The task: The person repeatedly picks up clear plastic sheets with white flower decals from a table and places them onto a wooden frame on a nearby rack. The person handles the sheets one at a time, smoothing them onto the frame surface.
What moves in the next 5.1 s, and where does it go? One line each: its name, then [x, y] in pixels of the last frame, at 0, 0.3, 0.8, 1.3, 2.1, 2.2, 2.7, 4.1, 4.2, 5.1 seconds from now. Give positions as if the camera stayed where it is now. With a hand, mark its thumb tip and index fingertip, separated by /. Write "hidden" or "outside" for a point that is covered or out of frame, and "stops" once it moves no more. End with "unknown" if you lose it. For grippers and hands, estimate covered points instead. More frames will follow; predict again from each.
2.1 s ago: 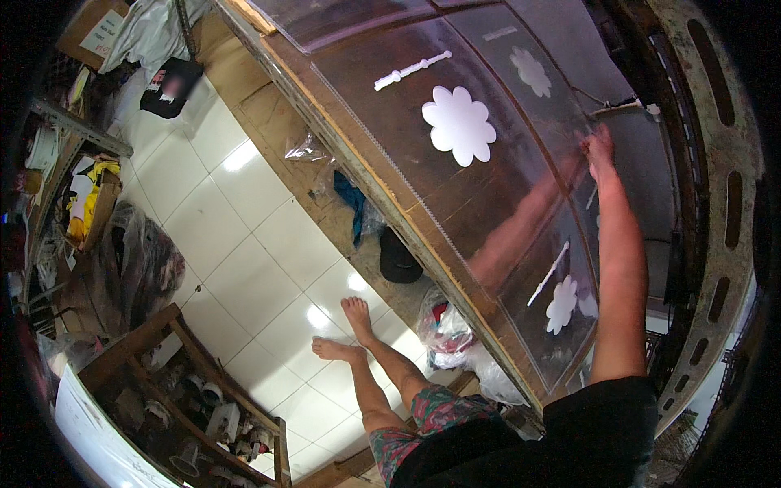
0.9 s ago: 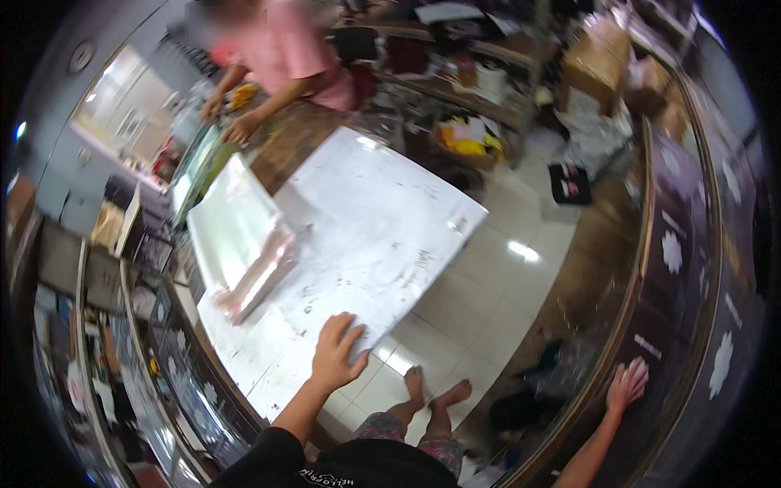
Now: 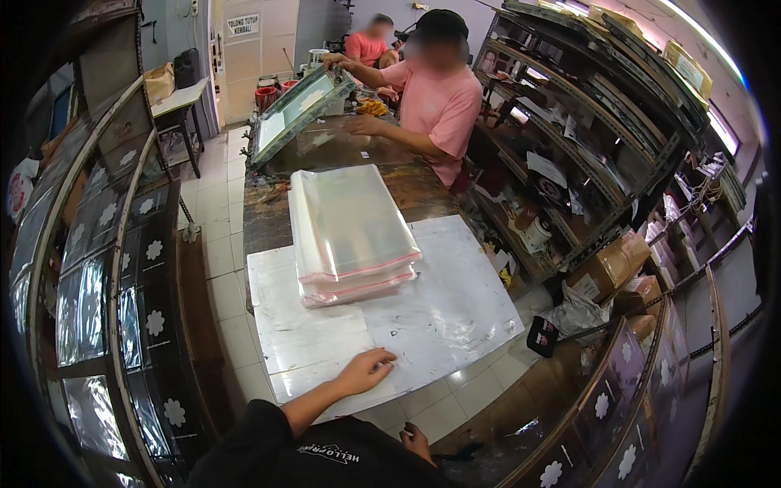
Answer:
clear sheet with white flower: hidden [336, 131] [374, 207] [450, 335] [490, 412] [505, 421] [547, 463] [551, 473] stops
left hand: [388, 367]/[393, 357] [340, 291]/[338, 269] [343, 235]/[345, 233] [414, 386]/[435, 380] [420, 451]/[451, 440] [414, 419]/[438, 405] [385, 371]/[397, 356] [384, 369]/[395, 354] [384, 369]/[395, 354] [391, 379]/[399, 363]
right hand: [402, 432]/[409, 423] [419, 435]/[425, 428] [410, 445]/[416, 439] [475, 419]/[471, 395] [506, 443]/[516, 427] [535, 453]/[549, 438] outside outside outside [496, 485]/[504, 481]

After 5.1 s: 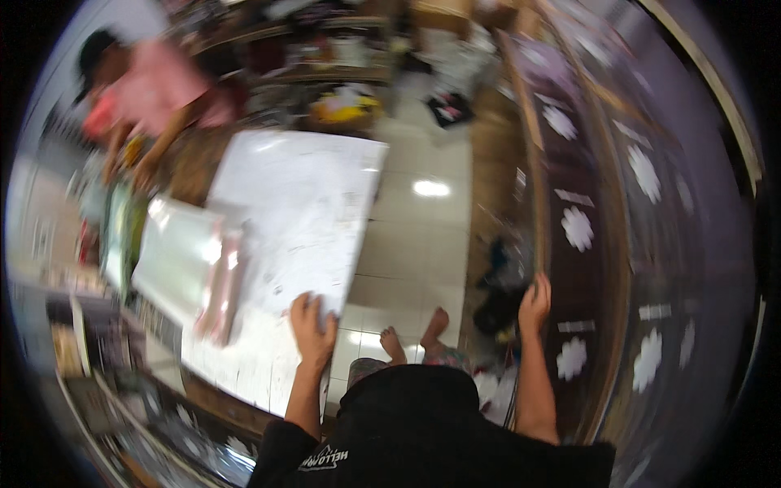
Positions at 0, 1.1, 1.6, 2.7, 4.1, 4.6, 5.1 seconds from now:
clear sheet with white flower: hidden [94, 271] [154, 249] [457, 330] [628, 355] [629, 356] hidden
left hand: [329, 316]/[317, 300] [250, 337]/[235, 328] [196, 274]/[187, 264] [405, 401]/[414, 385] [382, 419]/[381, 415] [385, 419]/[387, 416] [397, 416]/[394, 411]
right hand: [534, 287]/[537, 275] [452, 332]/[456, 331] [453, 328]/[453, 327] [517, 332]/[515, 316] [627, 407]/[636, 403] [628, 410]/[639, 406] [588, 372]/[597, 367]

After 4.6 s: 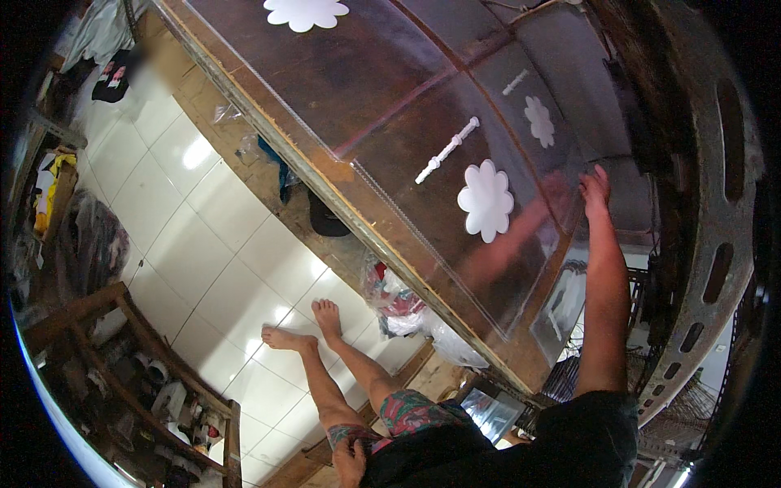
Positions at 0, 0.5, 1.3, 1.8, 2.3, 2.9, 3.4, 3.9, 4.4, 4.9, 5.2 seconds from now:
clear sheet with white flower: hidden hidden hidden hidden hidden hidden hidden hidden hidden [261, 474] [400, 243]
left hand: [358, 440]/[356, 432] [361, 435]/[354, 430] outside outside outside outside unknown
right hand: [589, 178]/[596, 166] [526, 194]/[533, 174] [324, 343]/[325, 332] [288, 368]/[285, 352] [299, 362]/[297, 347] [297, 360]/[295, 345] [320, 366]/[315, 351] [298, 383]/[293, 368] outside [443, 369]/[428, 310] [527, 254]/[522, 215]

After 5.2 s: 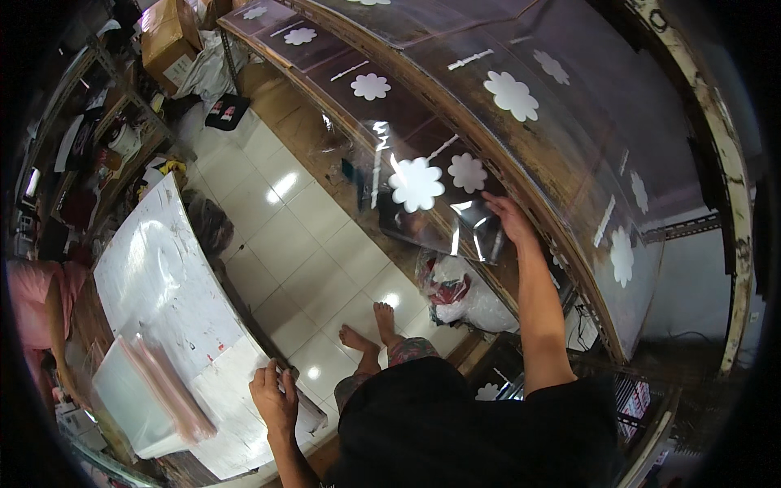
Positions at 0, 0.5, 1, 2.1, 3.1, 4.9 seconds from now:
clear sheet with white flower: [416, 184] [462, 177] [463, 177] [468, 173] stops
left hand: [286, 374]/[276, 362] [278, 368]/[276, 366] [278, 367]/[278, 368] [279, 365]/[278, 363] [266, 405]/[255, 403] [277, 433]/[257, 432]
right hand: [494, 199]/[493, 182] [520, 217]/[518, 210] [522, 210]/[520, 204] [498, 226]/[497, 219] [354, 301]/[355, 295] [379, 331]/[378, 323]

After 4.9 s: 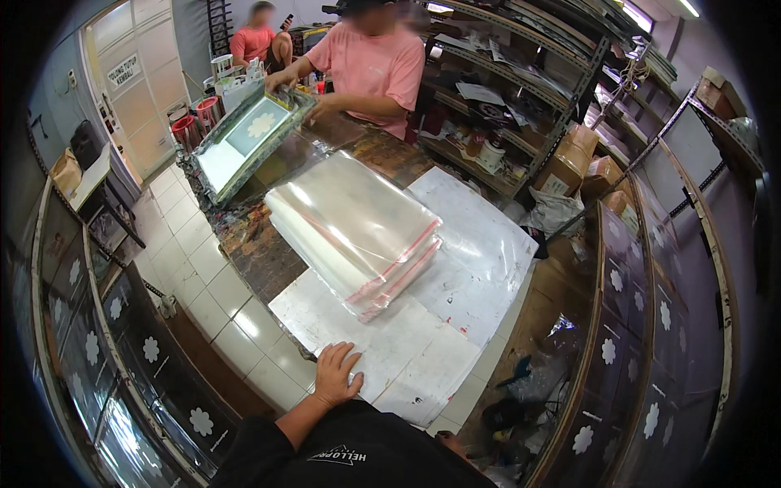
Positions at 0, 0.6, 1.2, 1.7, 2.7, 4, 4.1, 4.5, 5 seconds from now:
clear sheet with white flower: hidden hidden hidden hidden [273, 142] [365, 205] [389, 230] [429, 307] [454, 368]
left hand: [362, 376]/[359, 355] [360, 374]/[356, 354] [346, 363]/[345, 344] [344, 357]/[340, 338] [358, 362]/[354, 347] [352, 252]/[349, 251] [375, 287]/[375, 283] [422, 378]/[458, 370] [430, 432]/[462, 423]
right hand: [436, 434]/[438, 431] [435, 432]/[436, 430] [421, 431]/[426, 429] [414, 440]/[417, 438] [439, 421]/[440, 418] [439, 425]/[440, 423] [440, 424]/[441, 421] [497, 397]/[498, 380] [488, 404]/[486, 393]

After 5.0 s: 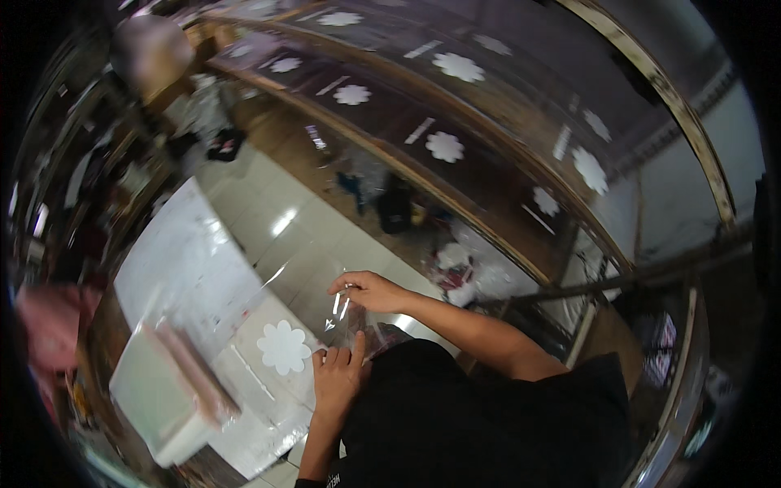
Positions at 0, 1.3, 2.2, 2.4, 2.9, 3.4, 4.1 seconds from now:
clear sheet with white flower: [284, 346] [556, 213] [557, 210] [556, 210] [541, 207] stops
left hand: [367, 364]/[360, 335] [418, 390]/[411, 383] [417, 390]/[411, 383] [418, 388]/[412, 381] [423, 369]/[414, 363] [365, 374]/[355, 357] [207, 443]/[186, 445]
right hand: [346, 293]/[333, 292] [581, 180]/[578, 179] [578, 172]/[576, 170] [578, 170]/[575, 169] [540, 195]/[537, 192] [402, 316]/[397, 314] [393, 303]/[391, 299]

